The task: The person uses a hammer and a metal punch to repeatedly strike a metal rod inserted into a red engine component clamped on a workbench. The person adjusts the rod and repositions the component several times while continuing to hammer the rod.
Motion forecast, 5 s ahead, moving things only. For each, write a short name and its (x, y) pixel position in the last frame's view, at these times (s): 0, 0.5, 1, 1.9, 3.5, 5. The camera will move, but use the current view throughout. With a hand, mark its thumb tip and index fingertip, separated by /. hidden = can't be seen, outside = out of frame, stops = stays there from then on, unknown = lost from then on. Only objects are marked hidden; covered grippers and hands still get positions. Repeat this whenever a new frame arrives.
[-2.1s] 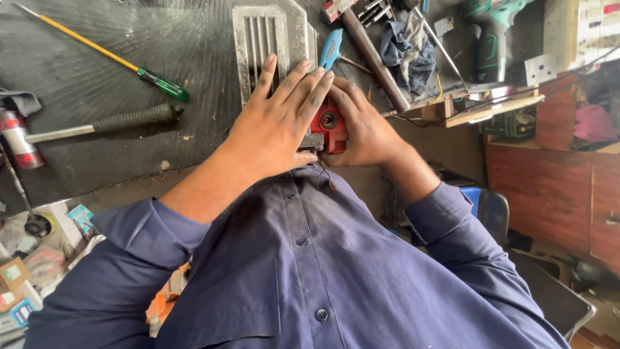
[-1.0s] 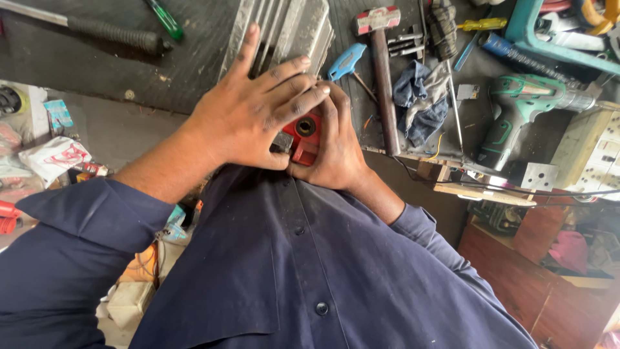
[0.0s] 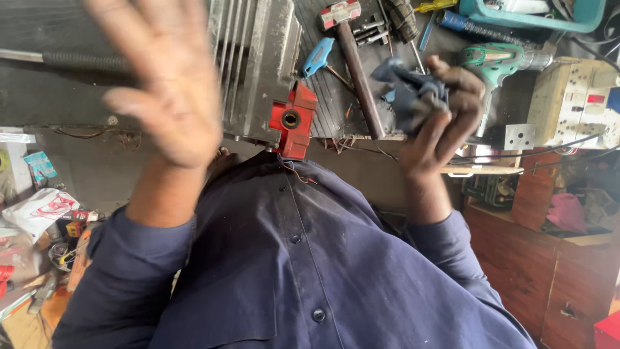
blue-grey rag: (417, 95) (475, 115) (308, 111) (84, 65) stops
red-tipped mallet with steel handle: (34, 57) (34, 57) (34, 57) (34, 57) outside (195, 188)
left hand: (159, 103)/outside (402, 200)/(416, 109) (305, 167)/(306, 96) (42, 47)/outside outside (211, 190)/(199, 170)
right hand: (438, 103)/(437, 92) (439, 162)/(427, 121) (282, 153)/(298, 132) (263, 111)/(285, 85) (232, 170)/(229, 151) (292, 162)/(302, 72)

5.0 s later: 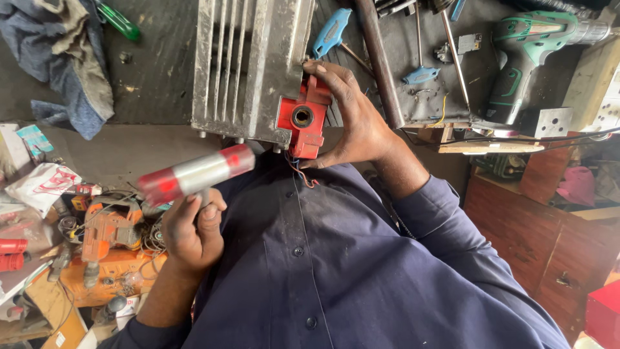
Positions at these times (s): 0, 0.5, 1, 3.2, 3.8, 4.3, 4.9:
red-tipped mallet with steel handle: (197, 184) (204, 201) (240, 196) (73, 98) (75, 64) (18, 29) outside
red-ended punch with wrapped handle: (452, 48) (452, 48) (452, 48) (557, 24) (363, 127) (299, 94) (313, 72)
left hand: (215, 205)/(200, 187) (222, 207)/(208, 201) (246, 202)/(238, 194) (69, 140)/(35, 102) (30, 118)/(5, 63) outside unknown
right hand: (303, 165)/(317, 68) (309, 173)/(314, 72) (314, 171)/(320, 71) outside (257, 180)/(320, 64) (191, 70)/(255, 51) (239, 51)/(285, 24)

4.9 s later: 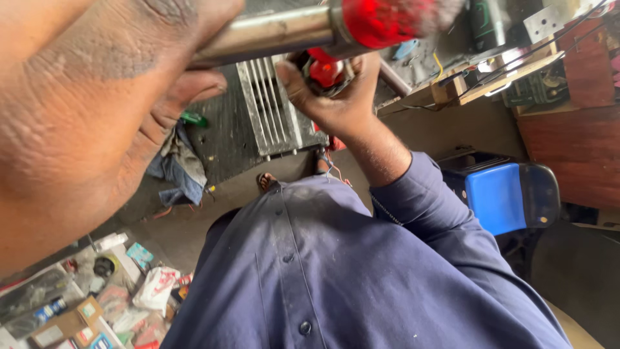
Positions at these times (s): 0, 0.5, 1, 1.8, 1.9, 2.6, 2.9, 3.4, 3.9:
red-tipped mallet with steel handle: (276, 34) outside (377, 66) (135, 126) (167, 151) (209, 126) (225, 123) (217, 128) (217, 128)
red-ended punch with wrapped handle: (326, 72) (312, 74) (386, 67) (512, 55) (443, 41) (429, 25) stops
green-handled screwdriver with yellow shaft: (192, 118) (192, 118) (192, 118) (192, 118) (192, 118) (192, 118) (192, 118) (89, 180) (225, 176)
left hand: (222, 63)/(232, 17) (226, 46)/(229, 3) (239, 118)/(249, 70) (149, 154)/(133, 140) (165, 175)/(152, 164) (224, 134)/(201, 111) (229, 139)/(209, 115) (177, 113)/(177, 97) (270, 197)/(276, 188)
right hand: (285, 74)/(303, 46) (274, 82)/(291, 70) (274, 91)/(290, 59) (524, 98)/(480, 39) (426, 85)/(423, 50) (347, 143)/(334, 66) (335, 154)/(318, 79) (325, 152)/(325, 93) (273, 174)/(273, 152)

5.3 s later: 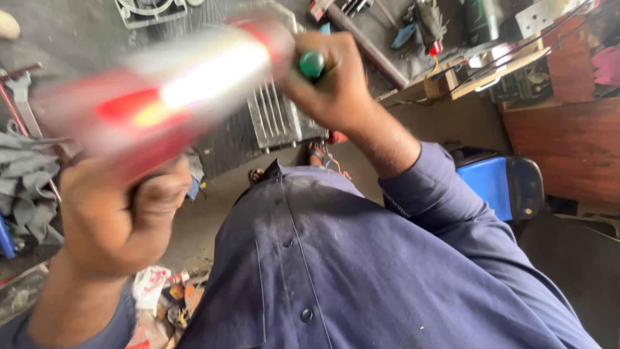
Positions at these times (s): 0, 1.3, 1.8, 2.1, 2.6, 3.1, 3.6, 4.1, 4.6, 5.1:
red-tipped mallet with steel handle: (170, 107) (211, 74) (208, 2) (240, 52) (246, 31) (269, 70) (278, 49) outside (353, 50) (183, 73)
green-handled screwdriver with yellow shaft: (311, 65) (280, 81) (288, 36) (294, 63) (328, 46) (303, 87) (268, 89) (286, 79) (269, 76) (252, 72)
left hand: (177, 176)/(175, 161) (181, 96)/(147, 62) (121, 94)/(68, 48) (158, 115)/(86, 65) (176, 96)/(101, 53) (214, 120)/(152, 83) (265, 86)/(214, 29) (147, 99)/(154, 30) (210, 121)/(291, 61) (183, 132)/(223, 67)
right hand: (269, 74)/(286, 73) (263, 76)/(274, 71) (260, 48)/(286, 52) (268, 66)/(281, 60) (291, 54)/(326, 74) (281, 85)/(295, 83) (274, 100)/(269, 82) (275, 86)/(283, 80) (276, 90)/(274, 71) (270, 82)/(275, 73)

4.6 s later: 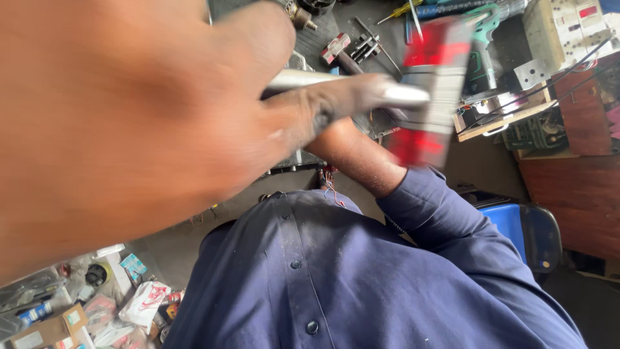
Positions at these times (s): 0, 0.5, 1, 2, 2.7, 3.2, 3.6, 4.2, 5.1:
grey and red motor housing: (295, 160) (295, 160) (295, 160) (295, 160) (295, 160) (295, 160) (277, 104) (192, 113) (262, 103)
red-tipped mallet with steel handle: (339, 87) (196, 97) (160, 145) (192, 141) stops
green-handled screwdriver with yellow shaft: (277, 105) (262, 102) (475, 61) (396, 72) stops
left hand: (202, 132)/(270, 90) (184, 142)/(223, 92) (152, 173)/(141, 139) (472, 294)/(473, 217) (447, 229)/(479, 165) (281, 179)/(285, 132) (254, 169)/(247, 142) (284, 165)/(260, 105) (309, 172)/(303, 100)
right hand: (277, 117)/(277, 101) (272, 110)/(277, 103) (422, 75)/(408, 81) unknown

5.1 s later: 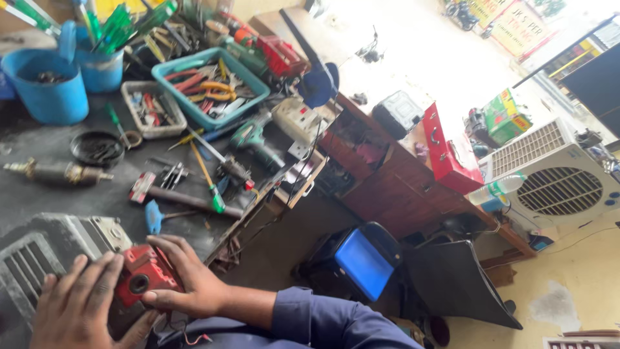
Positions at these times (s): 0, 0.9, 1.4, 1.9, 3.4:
grey and red motor housing: (73, 267) (132, 246) (121, 249) (112, 246) (67, 282)
left hand: (164, 305)/(124, 242) (200, 281)/(154, 225) (179, 297)/(147, 237) (179, 294)/(147, 236) (154, 316)/(59, 319)
right hand: (139, 304)/(149, 236) (208, 287)/(176, 231) (192, 295)/(153, 234) (189, 291)/(150, 235) (168, 264)/(150, 221)

